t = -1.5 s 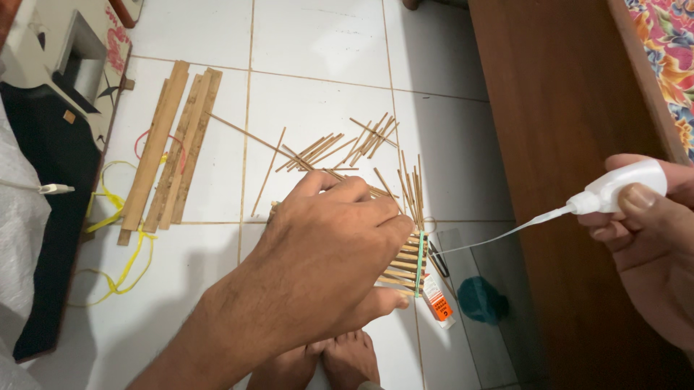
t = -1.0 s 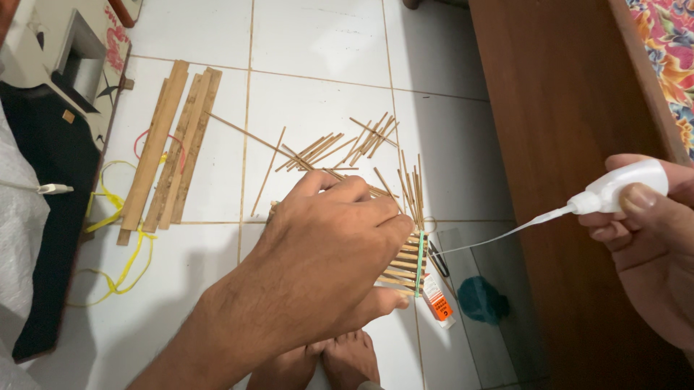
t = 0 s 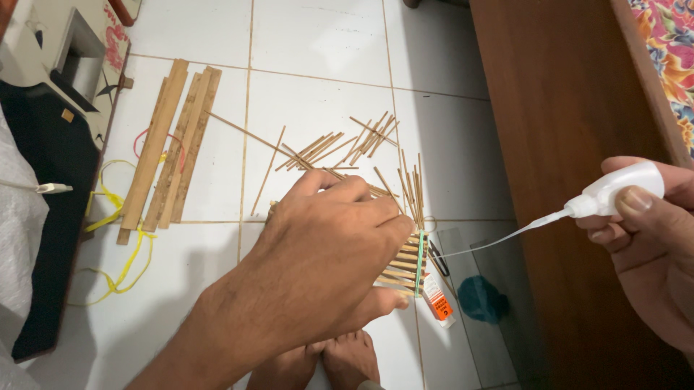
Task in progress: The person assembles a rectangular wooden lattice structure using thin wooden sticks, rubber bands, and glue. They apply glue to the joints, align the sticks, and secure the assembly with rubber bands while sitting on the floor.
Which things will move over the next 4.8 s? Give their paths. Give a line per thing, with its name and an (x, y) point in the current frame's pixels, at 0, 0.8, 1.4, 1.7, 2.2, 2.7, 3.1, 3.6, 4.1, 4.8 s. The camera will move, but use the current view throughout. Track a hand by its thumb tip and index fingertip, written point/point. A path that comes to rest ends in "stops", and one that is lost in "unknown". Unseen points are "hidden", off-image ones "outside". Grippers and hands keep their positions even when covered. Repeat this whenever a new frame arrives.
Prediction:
wooden stick lattice with green rubber bands: (402, 264) (401, 255) (400, 255) (401, 257) (401, 255) (400, 252) (400, 251) (400, 245) stops
left hand: (402, 309)/(398, 240) (398, 297)/(390, 237) (401, 298)/(388, 235) (399, 297)/(388, 239) (399, 297)/(385, 237) (398, 292)/(392, 229) (397, 290)/(390, 228) (399, 283)/(388, 225) stops

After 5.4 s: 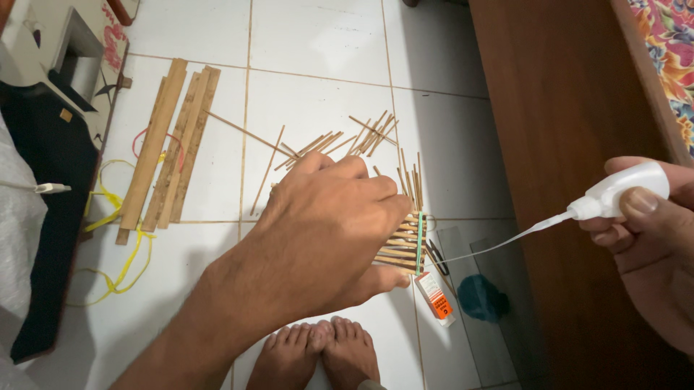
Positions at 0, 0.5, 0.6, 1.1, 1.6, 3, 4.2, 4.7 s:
white glue bottle with long nozzle: (619, 192) (608, 192) (608, 192) (608, 188) (610, 186) (442, 197) (392, 247) hidden
wooden stick lattice with green rubber bands: (400, 245) (400, 246) (400, 246) (399, 247) (398, 246) (358, 224) (354, 226) (328, 236)
left hand: (401, 285)/(390, 225) (396, 287)/(388, 227) (396, 287)/(389, 226) (395, 288)/(389, 226) (395, 288)/(393, 221) (360, 273)/(367, 184) (361, 273)/(373, 186) (310, 290)/(346, 191)
right hand: (635, 198)/(615, 175) (628, 201)/(602, 174) (629, 200)/(606, 176) (629, 193)/(610, 177) (627, 193)/(608, 178) (446, 208)/(450, 198) (383, 255)/(395, 244) (362, 297)/(406, 253)

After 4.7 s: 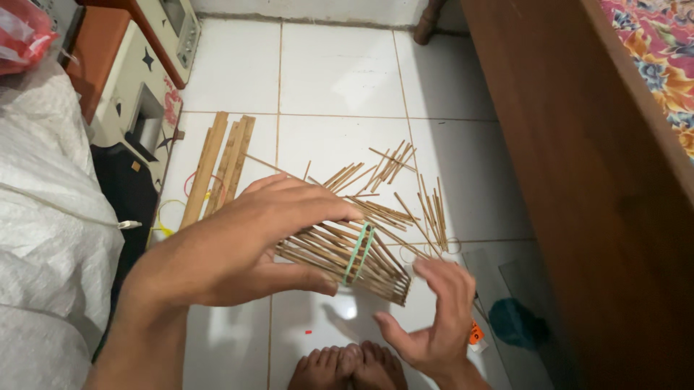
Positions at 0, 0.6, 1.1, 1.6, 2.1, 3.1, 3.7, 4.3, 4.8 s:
wooden stick lattice with green rubber bands: (342, 253) (332, 258) (326, 248) (372, 241) (372, 240) (349, 224) (330, 259) (330, 292) (348, 218)
left hand: (328, 298)/(355, 216) (327, 303)/(349, 222) (334, 289)/(346, 205) (378, 283)/(380, 152) (389, 291)/(387, 144) (308, 275)/(303, 173) (346, 292)/(353, 224) (328, 280)/(344, 277) (329, 232)/(335, 221)
right hand: (382, 312)/(419, 271) (352, 294)/(375, 239) (359, 300)/(402, 215) (391, 293)/(408, 206) (397, 290)/(397, 213) (386, 255)/(388, 199) (370, 305)/(373, 231) (382, 328)/(359, 258) (379, 256)/(398, 210)

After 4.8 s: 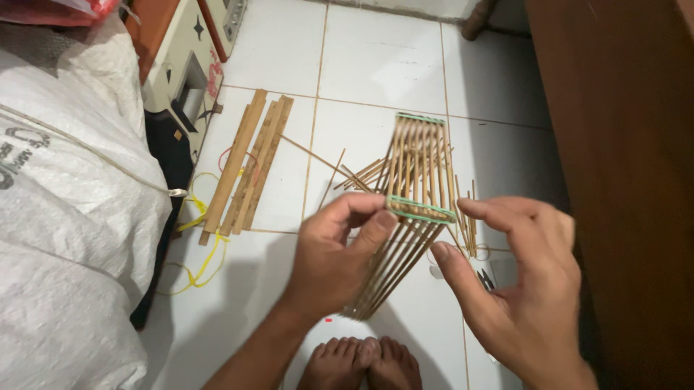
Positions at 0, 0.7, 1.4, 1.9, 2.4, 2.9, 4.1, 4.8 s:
wooden stick lattice with green rubber bands: (408, 208) (400, 214) (395, 217) (397, 219) (398, 217) (394, 218) (408, 211) (401, 212)
left hand: (388, 219)/(392, 209) (405, 295)/(400, 275) (407, 304)/(406, 282) (405, 306)/(405, 286) (404, 304)/(406, 282) (406, 302)/(406, 280) (417, 256)/(409, 271) (421, 264)/(409, 270)
right hand: (439, 250)/(466, 205) (448, 290)/(453, 257) (440, 295)/(445, 277) (445, 283)/(449, 276) (450, 276)/(446, 267) (429, 298)/(441, 276) (408, 288)/(454, 217) (402, 294)/(451, 203)

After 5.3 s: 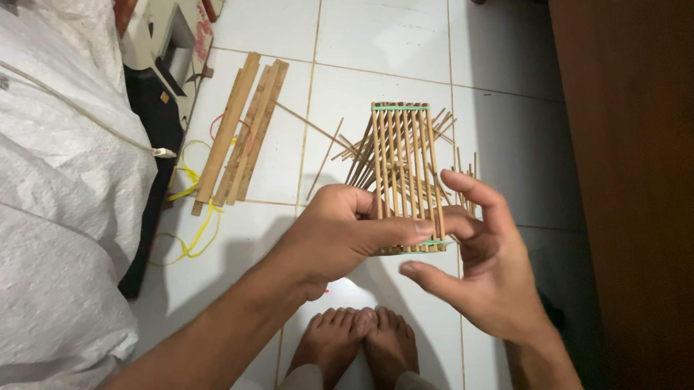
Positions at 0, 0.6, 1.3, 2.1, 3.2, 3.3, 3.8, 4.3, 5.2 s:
white glue bottle with long nozzle: hidden hidden hidden hidden hidden hidden (444, 246) (434, 247) (587, 167)
wooden stick lattice with green rubber bands: (401, 177) (399, 174) (401, 172) (394, 165) (400, 164) (400, 163) (401, 161) (400, 163) (405, 157)
left hand: (420, 230)/(401, 235) (419, 225)/(397, 229) (413, 213)/(409, 237) (397, 245)/(401, 234) (401, 249)/(367, 183) (404, 252)/(401, 218) (406, 246)/(406, 227) (403, 248)/(405, 226) (419, 244)/(373, 252)
right hand: (414, 270)/(447, 177) (441, 240)/(451, 180) (443, 237)/(458, 180) (430, 250)/(439, 222) (431, 239)/(467, 197) (428, 242)/(467, 200) (439, 268)/(461, 260) (432, 248)/(439, 241) (596, 170)/(580, 146)

